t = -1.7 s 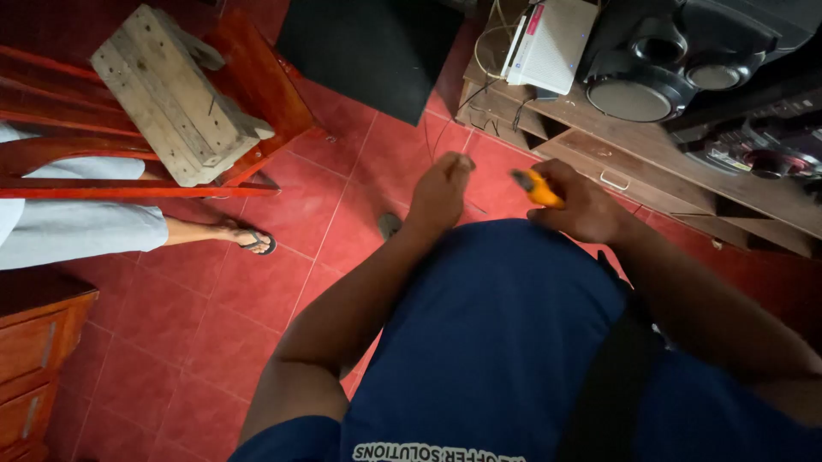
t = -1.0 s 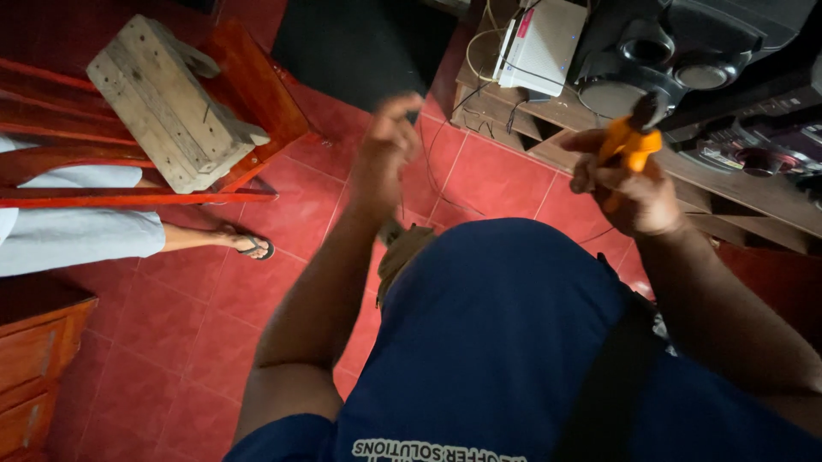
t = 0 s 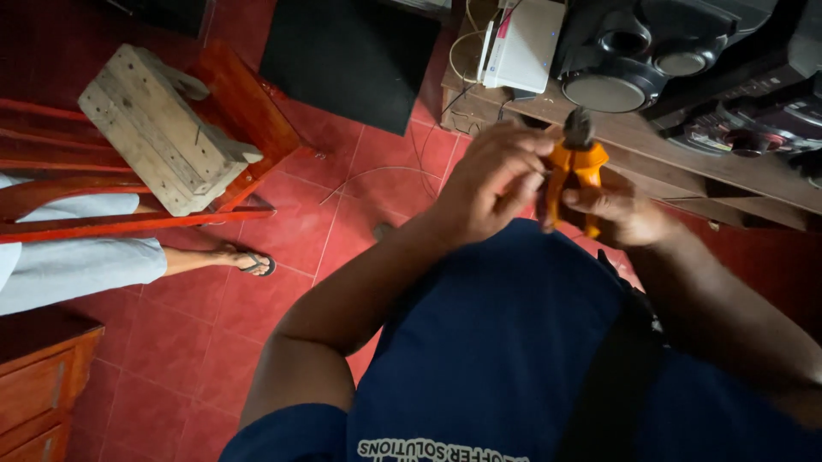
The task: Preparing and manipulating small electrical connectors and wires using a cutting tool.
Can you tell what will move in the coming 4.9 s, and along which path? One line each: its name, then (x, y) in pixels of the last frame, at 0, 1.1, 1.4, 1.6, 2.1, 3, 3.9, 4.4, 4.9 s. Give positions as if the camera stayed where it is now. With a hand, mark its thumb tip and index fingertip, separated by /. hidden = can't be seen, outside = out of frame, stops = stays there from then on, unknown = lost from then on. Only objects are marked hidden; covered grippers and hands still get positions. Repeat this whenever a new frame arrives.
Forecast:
orange-handled cutting pliers: (578, 159) (581, 198) (587, 199) (589, 200) (592, 203) (594, 222) (592, 230) (590, 230) (590, 217)
thin black cable: hidden (541, 184) (543, 194) (543, 197) (541, 203) (538, 197) (539, 206) (536, 206) (397, 142)
left hand: (548, 188)/(543, 177) (539, 193)/(541, 174) (545, 200)/(548, 187) (543, 206)/(546, 193) (541, 209)/(539, 199) (530, 204)/(538, 184) (528, 204)/(535, 197) (528, 204)/(533, 197) (529, 201)/(537, 187)
right hand: (570, 198)/(541, 177) (572, 234)/(569, 211) (571, 234)/(598, 195) (579, 226)/(584, 195) (584, 220)/(602, 198) (608, 270)/(583, 221) (599, 270)/(576, 227) (599, 269)/(576, 248) (599, 260)/(579, 213)

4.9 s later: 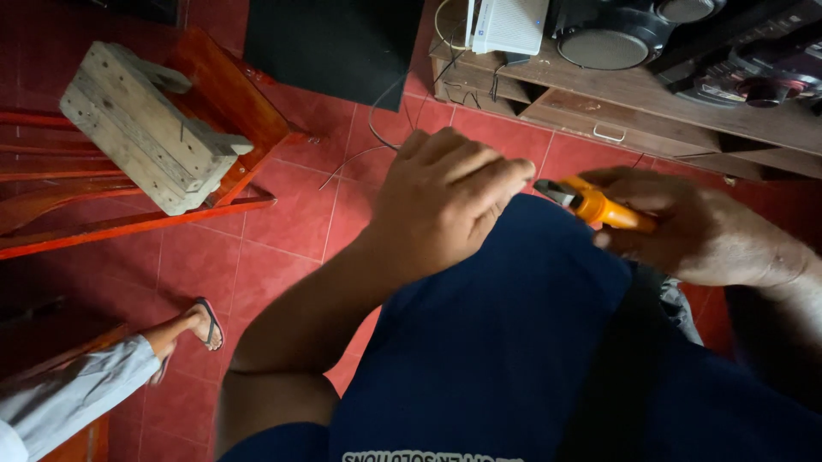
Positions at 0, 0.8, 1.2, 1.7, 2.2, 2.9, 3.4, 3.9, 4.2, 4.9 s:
orange-handled cutting pliers: (591, 203) (572, 185) (573, 185) (571, 188) (566, 194) (556, 199) (560, 187) (572, 185) (574, 187) (553, 199)
thin black cable: (380, 136) (519, 178) (520, 178) (518, 181) (509, 184) (501, 183) (504, 172) (521, 183) (524, 185) (505, 167)
left hand: (522, 192)/(530, 177) (520, 190)/(508, 185) (520, 192)/(510, 186) (519, 192)/(508, 187) (509, 191)/(501, 180) (504, 182)/(496, 180) (501, 173)/(494, 166) (514, 182)/(507, 180) (518, 183)/(509, 179) (507, 168)/(503, 168)
right hand: (600, 248)/(579, 199) (572, 235)/(572, 188) (573, 234)/(573, 187) (574, 237)/(573, 191) (572, 241)/(575, 193) (563, 243)/(562, 205) (562, 238)/(558, 200) (581, 244)/(582, 186) (586, 243)/(587, 189) (551, 245)/(549, 210)

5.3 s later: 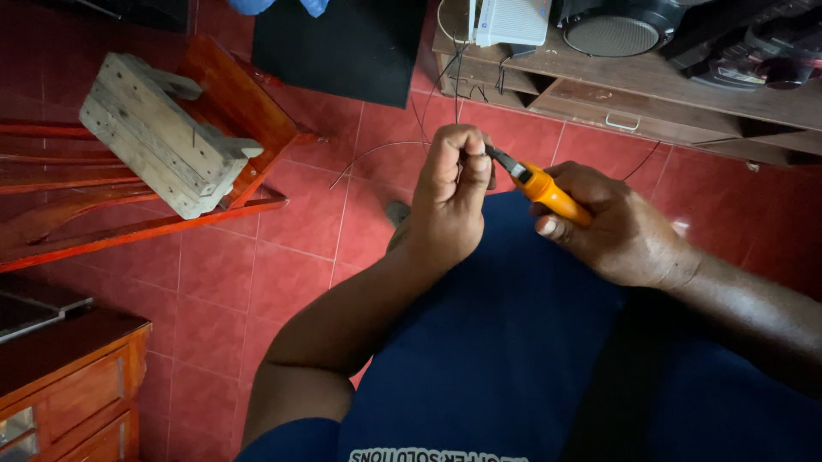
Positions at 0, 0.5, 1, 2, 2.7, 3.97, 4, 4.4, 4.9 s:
orange-handled cutting pliers: (538, 186) (537, 180) (533, 171) (565, 134) (561, 142) (551, 41) (554, 42) (559, 52) (529, 55)
thin black cable: (485, 148) (485, 150) (462, 103) (444, 115) (459, 141) (475, 146) (474, 146) (464, 139) (484, 147)
left hand: (489, 156)/(487, 154) (489, 155)/(489, 148) (474, 137)/(474, 130) (381, 110)/(379, 101) (446, 138)/(419, 92) (464, 143)/(443, 117) (461, 141)/(440, 116) (449, 134)/(421, 107) (471, 143)/(448, 123)
right hand: (533, 230)/(533, 198) (528, 225)/(539, 194) (527, 214)/(521, 183) (559, 175)/(547, 146) (557, 183)/(548, 142) (544, 95)/(536, 88) (547, 96)/(540, 87) (545, 110)/(532, 93) (529, 104)/(513, 88)

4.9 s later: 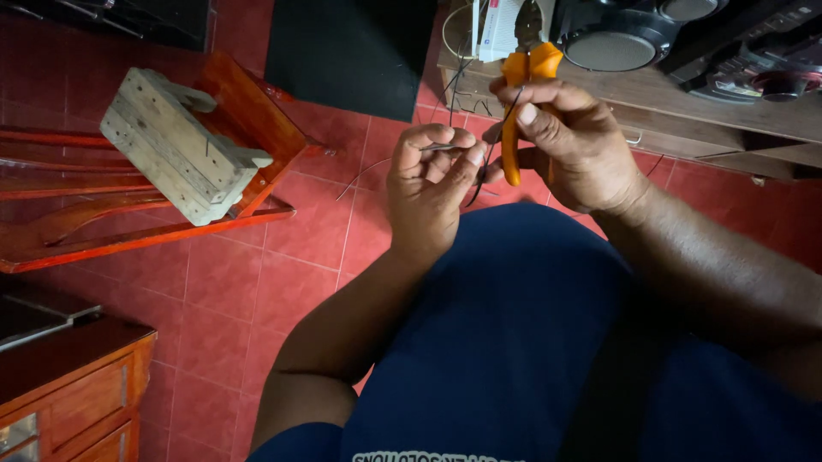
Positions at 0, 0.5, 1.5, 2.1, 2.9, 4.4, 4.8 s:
orange-handled cutting pliers: (530, 67) (536, 63) (554, 66) (558, 62) (535, 87) (547, 78) (530, 93)
thin black cable: (487, 157) (485, 158) (479, 156) (474, 157) (489, 172) (495, 182) (495, 186)
left hand: (475, 153)/(452, 134) (472, 153)/(452, 136) (466, 148)/(444, 132) (459, 148)/(440, 124) (477, 180)/(475, 176) (495, 193)/(490, 187) (496, 195)/(489, 190)
right hand: (530, 114)/(515, 99) (525, 115)/(516, 105) (556, 113)/(541, 115) (546, 113)/(530, 111) (522, 139)/(511, 138) (534, 137)/(527, 130) (519, 167)/(515, 157)

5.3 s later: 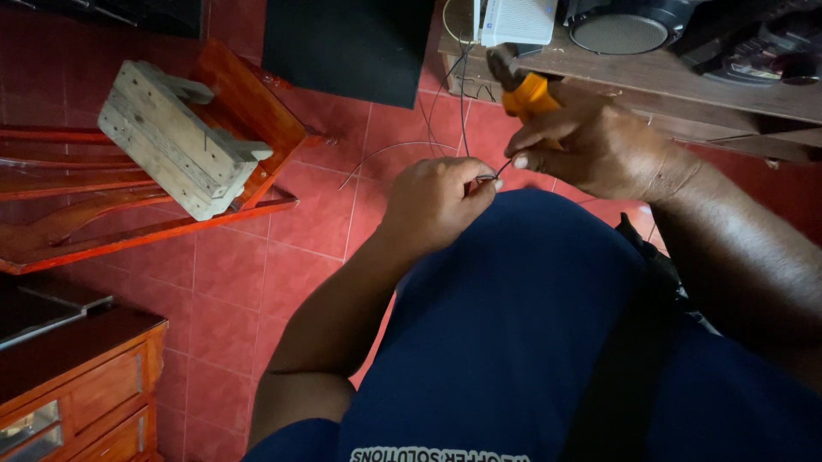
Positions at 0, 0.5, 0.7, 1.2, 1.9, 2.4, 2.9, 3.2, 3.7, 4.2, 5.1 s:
orange-handled cutting pliers: (528, 96) (536, 93) (545, 92) (554, 94) (552, 95) (559, 91) (556, 103) (538, 120) (529, 122) (553, 104) (556, 105)
thin black cable: (497, 175) (500, 171) (502, 176) (502, 178) (509, 179) (507, 172) (504, 165) (499, 162) (503, 156) (513, 137) (516, 139)
left hand: (496, 184)/(490, 181) (503, 183)/(497, 176) (504, 189)/(501, 182) (506, 196)/(500, 187) (514, 199)/(515, 190) (513, 192)/(511, 186) (500, 176)/(504, 173) (500, 171)/(501, 171) (510, 169)/(506, 167) (499, 147)/(491, 136) (504, 140)/(498, 141)
right hand: (522, 165)/(512, 148) (525, 166)/(517, 154) (531, 168)/(524, 160) (533, 168)/(524, 162) (526, 166)/(521, 162) (536, 163)/(529, 159) (532, 173)/(526, 171) (523, 185)/(511, 177) (514, 182)/(505, 179) (527, 165)/(522, 163) (528, 165)/(523, 163)

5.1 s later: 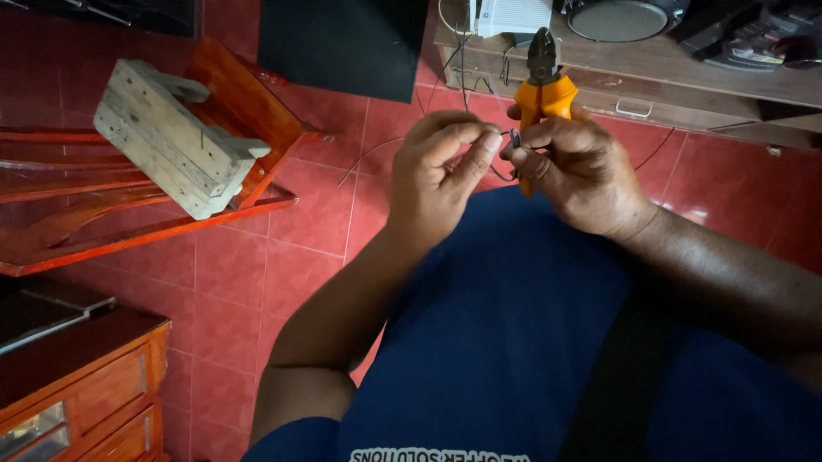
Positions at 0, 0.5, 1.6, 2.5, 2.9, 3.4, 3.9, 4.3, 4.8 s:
orange-handled cutting pliers: (545, 98) (540, 102) (504, 119) (521, 108) (522, 113) (526, 104) (543, 101) (542, 155) (545, 176)
thin black cable: (506, 133) (512, 137) (488, 144) (493, 140) (490, 130) (489, 134) (481, 137) (487, 160) (497, 179)
left hand: (493, 134)/(488, 136) (509, 151)/(514, 136) (482, 149)/(486, 144) (488, 151)/(493, 141) (479, 141)/(425, 112) (488, 149)/(489, 138) (480, 147)/(477, 132) (478, 151)/(478, 143) (485, 165)/(485, 160)
right hand: (519, 159)/(515, 158) (513, 163)/(506, 155) (488, 178)/(490, 166) (507, 163)/(509, 151) (504, 169)/(509, 172) (506, 163)/(506, 161) (536, 138)/(560, 65) (538, 188)/(523, 169) (538, 214)/(527, 190)

